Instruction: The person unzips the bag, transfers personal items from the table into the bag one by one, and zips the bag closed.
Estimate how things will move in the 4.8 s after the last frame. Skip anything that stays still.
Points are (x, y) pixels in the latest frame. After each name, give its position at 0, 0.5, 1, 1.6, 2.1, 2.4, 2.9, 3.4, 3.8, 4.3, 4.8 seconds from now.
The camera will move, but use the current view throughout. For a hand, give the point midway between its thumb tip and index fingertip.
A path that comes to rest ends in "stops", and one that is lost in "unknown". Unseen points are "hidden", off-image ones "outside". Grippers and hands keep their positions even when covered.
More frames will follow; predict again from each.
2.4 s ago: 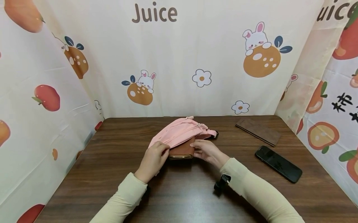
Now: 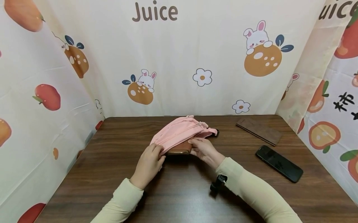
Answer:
left hand: (163, 154) (161, 155) (161, 156) (162, 154) (164, 157) (166, 158) (165, 157) (169, 159) stops
right hand: (189, 141) (189, 142) (187, 142) (185, 144) (184, 144) (181, 144) (179, 151) (176, 151) (175, 150) (176, 152) (172, 152)

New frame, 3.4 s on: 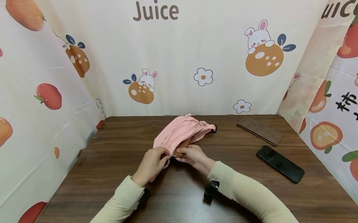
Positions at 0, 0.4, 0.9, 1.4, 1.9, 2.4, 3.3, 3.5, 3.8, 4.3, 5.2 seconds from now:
left hand: (169, 159) (170, 157) (170, 158) (171, 159) (171, 158) (171, 159) (171, 160) (170, 160) (168, 163) (166, 165) (163, 164)
right hand: (177, 151) (176, 150) (176, 152) (173, 152) (177, 155) (174, 168) (174, 165) (173, 164) (173, 162) (177, 161) (183, 157)

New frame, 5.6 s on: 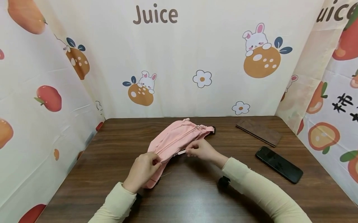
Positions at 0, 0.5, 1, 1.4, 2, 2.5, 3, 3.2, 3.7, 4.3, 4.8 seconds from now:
left hand: (159, 165) (158, 165) (156, 165) (153, 165) (150, 166) (152, 169) (153, 171) (154, 170) (169, 161) (198, 147) (208, 144)
right hand: (187, 153) (191, 150) (196, 147) (201, 145) (212, 145) (214, 149) (215, 149) (216, 148) (216, 142) (209, 134) (205, 133)

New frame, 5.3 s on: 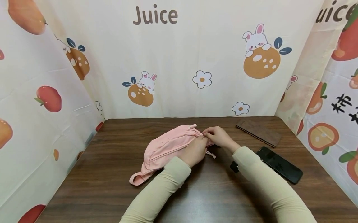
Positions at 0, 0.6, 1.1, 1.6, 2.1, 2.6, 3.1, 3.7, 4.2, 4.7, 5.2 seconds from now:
pink waist bag: (173, 144) (173, 144) (173, 144) (172, 144) (170, 144) (170, 143) (170, 136) (174, 139) (175, 143) stops
left hand: (208, 143) (207, 148) (207, 146) (207, 142) (200, 139) (198, 138) (188, 142) (184, 147) (175, 154) (166, 158) (159, 160)
right hand: (204, 135) (204, 138) (204, 140) (204, 142) stops

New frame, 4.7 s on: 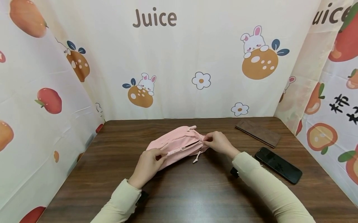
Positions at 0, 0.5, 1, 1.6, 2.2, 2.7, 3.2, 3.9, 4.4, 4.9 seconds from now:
left hand: (166, 158) (158, 160) (148, 165) (138, 170) (153, 172) (150, 171) (140, 171) (132, 177) (138, 169) (158, 151)

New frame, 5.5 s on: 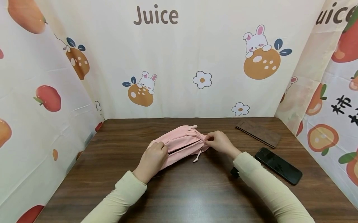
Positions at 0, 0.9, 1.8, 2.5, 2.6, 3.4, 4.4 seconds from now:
right hand: (205, 144) (205, 143) (235, 120) (259, 121) (261, 123) (265, 132) (266, 135)

